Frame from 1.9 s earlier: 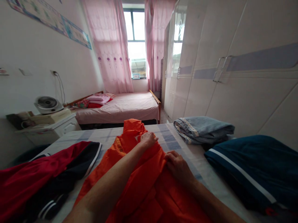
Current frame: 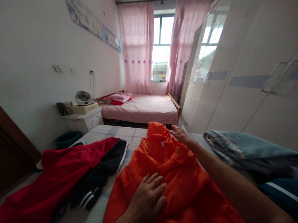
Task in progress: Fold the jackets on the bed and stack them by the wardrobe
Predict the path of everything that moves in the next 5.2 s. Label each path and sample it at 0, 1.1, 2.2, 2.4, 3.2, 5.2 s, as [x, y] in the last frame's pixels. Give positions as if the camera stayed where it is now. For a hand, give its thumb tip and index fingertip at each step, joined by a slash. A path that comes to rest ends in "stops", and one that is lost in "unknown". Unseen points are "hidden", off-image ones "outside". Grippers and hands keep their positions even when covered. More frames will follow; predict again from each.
orange hooded jacket: [165, 177] [164, 180] outside outside outside outside
left hand: [165, 198]/[169, 186] [166, 199]/[170, 186] outside unknown
right hand: [170, 130]/[171, 127] [189, 158]/[182, 161] [187, 183]/[186, 183] outside [171, 212]/[170, 183] outside/[222, 222]

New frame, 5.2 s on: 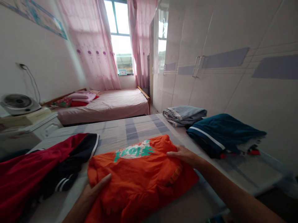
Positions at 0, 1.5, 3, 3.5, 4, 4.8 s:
orange hooded jacket: [140, 177] [145, 156] [183, 112] stops
red jacket with navy sleeves: [40, 170] [40, 170] [40, 170] [54, 153] [72, 130] [112, 152]
left hand: [110, 173]/[110, 171] [132, 161]/[127, 153] [83, 154]/[85, 148] unknown

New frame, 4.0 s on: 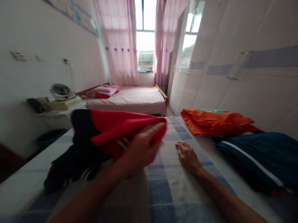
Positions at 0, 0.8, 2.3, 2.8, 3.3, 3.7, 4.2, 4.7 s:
red jacket with navy sleeves: [109, 139] [141, 160] [157, 151] [157, 153] [158, 159] [159, 170] [157, 159] [154, 150]
left hand: [170, 158]/[170, 138] [103, 155]/[99, 146] [99, 113]/[102, 107] [141, 157]/[142, 156] [134, 156]/[134, 155] [101, 183]/[102, 184] [113, 141]/[110, 134] [108, 122]/[106, 121]
right hand: [179, 151]/[174, 146] [174, 151]/[167, 145] [196, 116]/[191, 117] [170, 162]/[158, 153] [179, 142]/[180, 143] [219, 161]/[220, 162] [170, 143]/[164, 132] [170, 117]/[169, 109]

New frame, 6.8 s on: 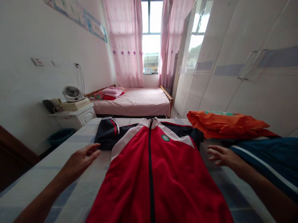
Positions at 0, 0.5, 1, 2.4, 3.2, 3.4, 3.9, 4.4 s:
red jacket with navy sleeves: [151, 170] [151, 157] [150, 155] [147, 169] [147, 173] [148, 173] [146, 162] [146, 162]
left hand: [101, 153]/[100, 147] [123, 133]/[122, 127] [122, 127]/[120, 129] [104, 157]/[104, 155] [106, 161]/[106, 165] [101, 200]/[110, 191] [122, 142]/[121, 137] [128, 137]/[125, 132]
right hand: [207, 150]/[205, 149] [194, 134]/[197, 129] [183, 130]/[185, 128] [209, 133]/[210, 127] [188, 151]/[189, 155] [195, 176]/[189, 168] [174, 134]/[173, 128] [164, 135]/[167, 130]

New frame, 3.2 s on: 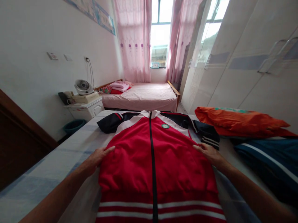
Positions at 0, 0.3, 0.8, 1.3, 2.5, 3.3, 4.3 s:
red jacket with navy sleeves: [153, 162] [154, 162] [152, 152] [152, 152] hidden [151, 145] [150, 140]
left hand: [116, 148]/[116, 151] [114, 178]/[121, 173] [131, 132]/[129, 128] [135, 128]/[133, 124] unknown
right hand: [195, 145]/[195, 149] [201, 167]/[194, 161] [182, 127]/[181, 121] [171, 129]/[174, 125] [172, 130]/[173, 126] [173, 131]/[174, 126] [129, 117]/[131, 116]

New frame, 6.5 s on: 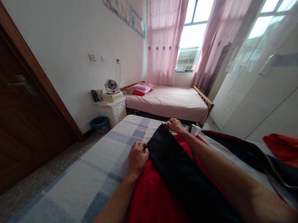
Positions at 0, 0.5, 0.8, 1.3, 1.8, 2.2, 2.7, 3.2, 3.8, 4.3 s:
red jacket with navy sleeves: [196, 177] [201, 198] [210, 219] outside outside outside [193, 193] outside [211, 206] [210, 203]
left hand: [146, 149]/[148, 147] [144, 149]/[146, 146] [144, 150]/[144, 144] [146, 169]/[148, 160] [145, 153]/[140, 153] [179, 159]/[178, 152] [225, 220]/[223, 196] [220, 205]/[218, 191] [215, 201]/[204, 188] [225, 198]/[215, 192]
right hand: [166, 123]/[167, 126] [228, 191]/[219, 187] outside outside outside outside outside outside [257, 206]/[244, 192] [251, 177]/[241, 168]

